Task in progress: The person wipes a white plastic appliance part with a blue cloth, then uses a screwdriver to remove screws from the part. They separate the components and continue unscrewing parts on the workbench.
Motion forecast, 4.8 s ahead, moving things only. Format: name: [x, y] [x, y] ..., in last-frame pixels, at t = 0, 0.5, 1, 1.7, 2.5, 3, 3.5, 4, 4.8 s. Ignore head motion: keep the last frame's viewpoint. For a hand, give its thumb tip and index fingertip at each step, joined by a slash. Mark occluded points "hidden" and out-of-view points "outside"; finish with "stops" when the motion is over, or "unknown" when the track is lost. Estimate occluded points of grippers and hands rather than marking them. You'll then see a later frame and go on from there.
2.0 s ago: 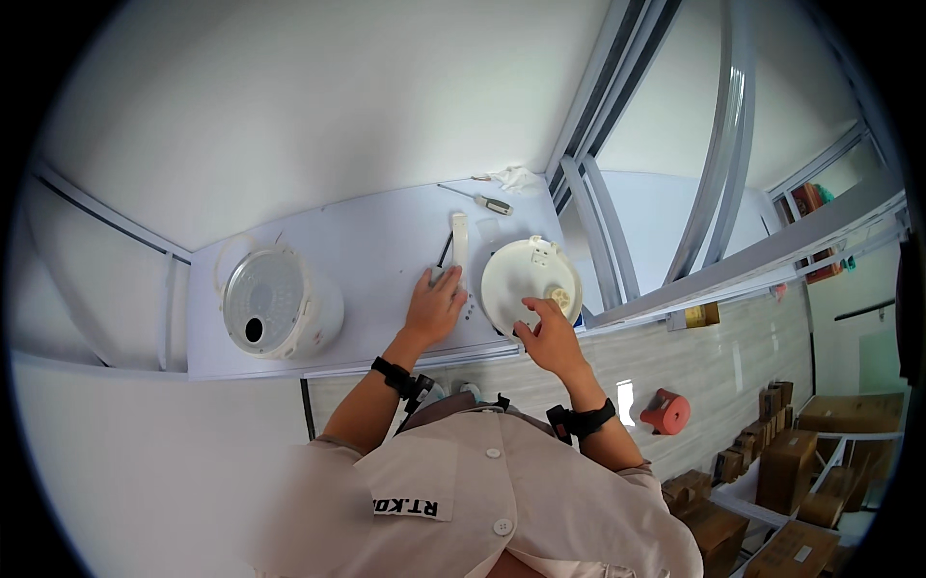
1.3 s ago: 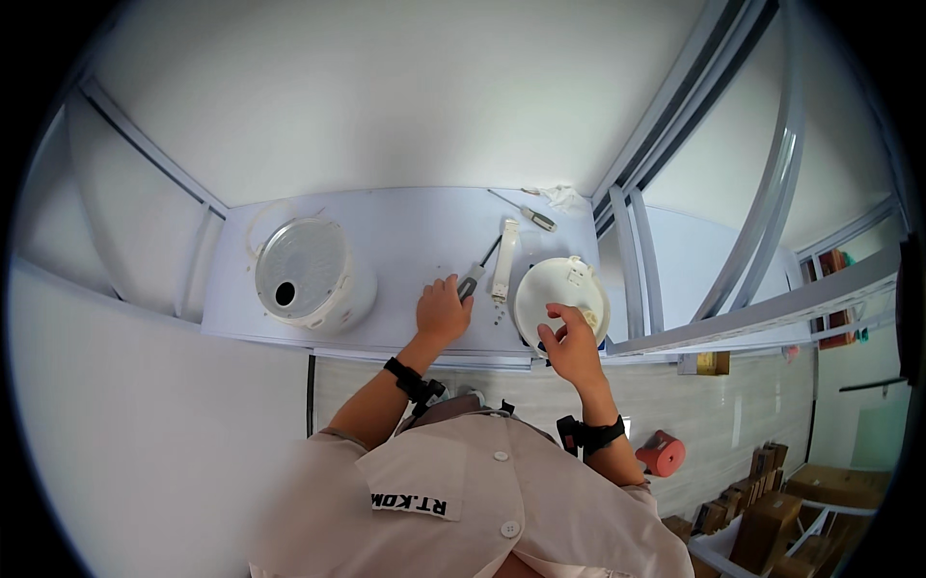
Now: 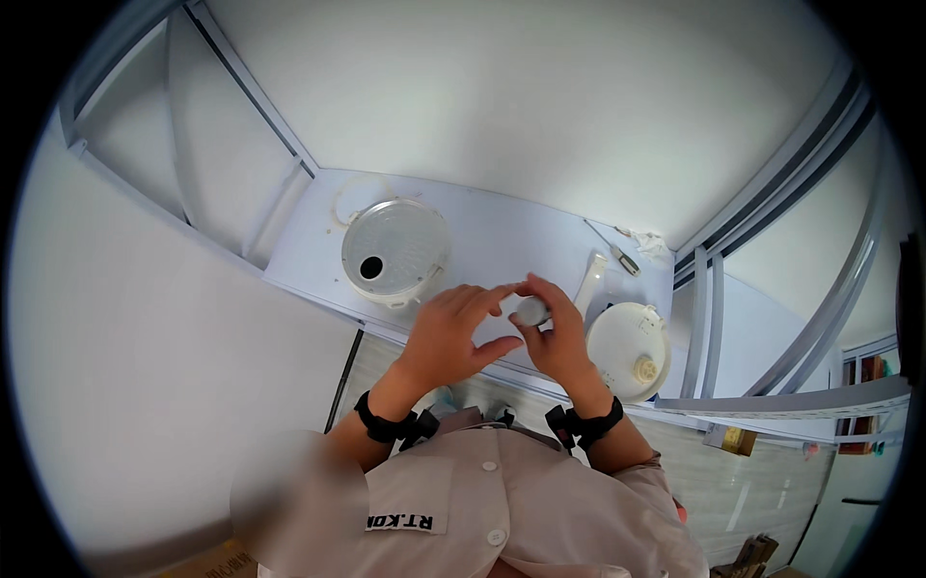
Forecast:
grey-handled screwdriver with black shaft: [530, 312] [480, 263] [451, 263] [441, 257] [408, 243] [414, 238] [414, 231] [403, 232] [410, 235]
white rice cooker body with metal top plate: [396, 253] [411, 250] [419, 254] stops
left hand: [512, 334]/[508, 296] [428, 293]/[426, 281] [433, 297]/[437, 282] [431, 299]/[435, 282] [433, 300]/[436, 284] [433, 303]/[439, 284] [426, 307]/[436, 285] stops
right hand: [521, 315]/[524, 275] [486, 282]/[490, 223] [441, 269]/[464, 244] [419, 252]/[450, 239] [400, 249]/[421, 196] [401, 241]/[430, 197] [410, 243]/[424, 186] [390, 243]/[409, 198] [407, 236]/[421, 194]

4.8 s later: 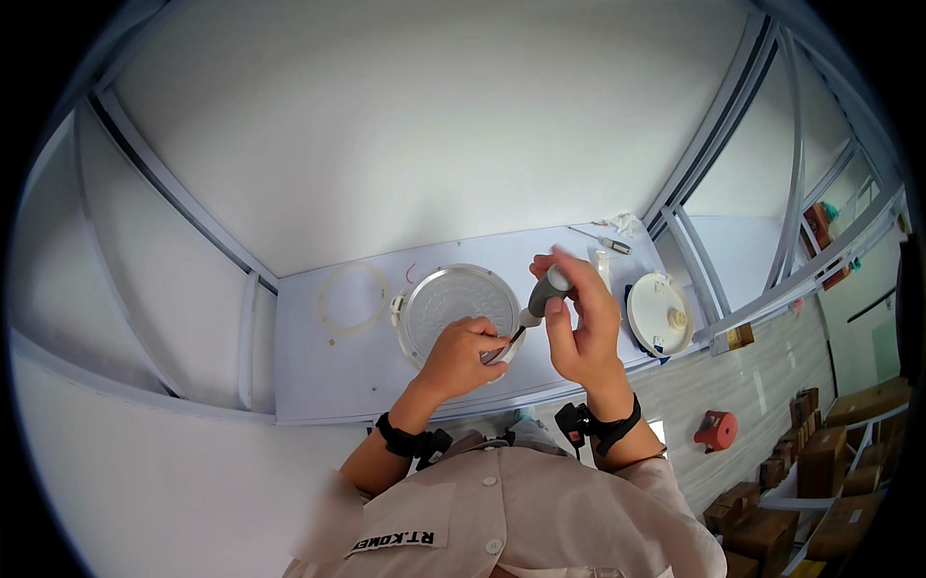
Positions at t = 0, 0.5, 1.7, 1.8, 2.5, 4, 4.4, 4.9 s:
left hand: [503, 367]/[509, 344] [507, 349]/[504, 346] [509, 350]/[505, 341] [510, 349]/[506, 340] [516, 344]/[510, 339] stops
right hand: [530, 302]/[544, 255] [533, 304]/[536, 259] [536, 315]/[550, 275] [537, 315]/[551, 274] [535, 314]/[554, 266] [538, 312]/[575, 246] [539, 311]/[585, 245] [556, 297]/[600, 235]

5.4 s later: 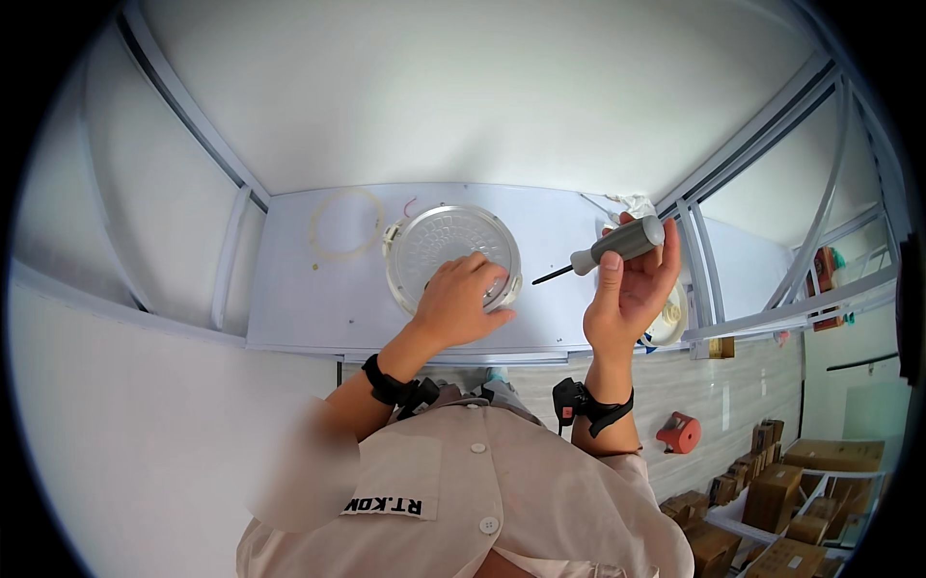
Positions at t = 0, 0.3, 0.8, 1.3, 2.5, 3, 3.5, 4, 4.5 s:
grey-handled screwdriver with black shaft: [608, 251] [607, 255] [596, 254] [586, 260] [542, 269] [550, 254] [554, 255] [544, 253] [545, 251]
left hand: [502, 308]/[501, 285] [497, 316]/[506, 285] [445, 324]/[474, 317] [417, 325]/[441, 312] [499, 303]/[496, 299] stops
right hand: [607, 252]/[664, 219] [605, 257]/[660, 222] [594, 256]/[652, 218] [586, 264]/[647, 230] [508, 291]/[571, 248] [507, 267]/[576, 220] [516, 249]/[579, 225] [516, 262]/[563, 222] [533, 260]/[540, 224]

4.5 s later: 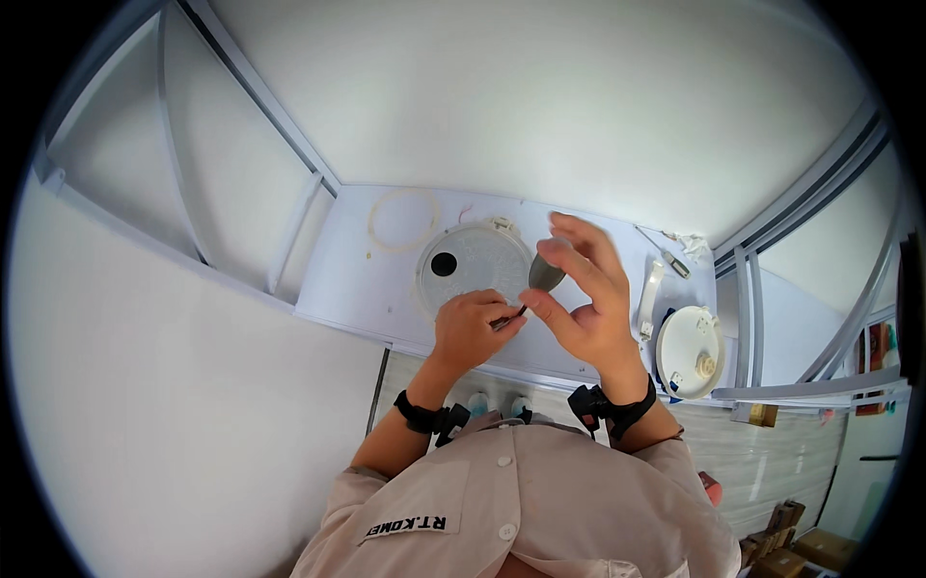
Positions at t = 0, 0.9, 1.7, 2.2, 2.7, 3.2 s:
right hand: [535, 282]/[540, 248] [540, 290]/[543, 249] [547, 273]/[549, 235] [535, 289]/[533, 240] [549, 275]/[541, 234] [555, 274]/[553, 235]

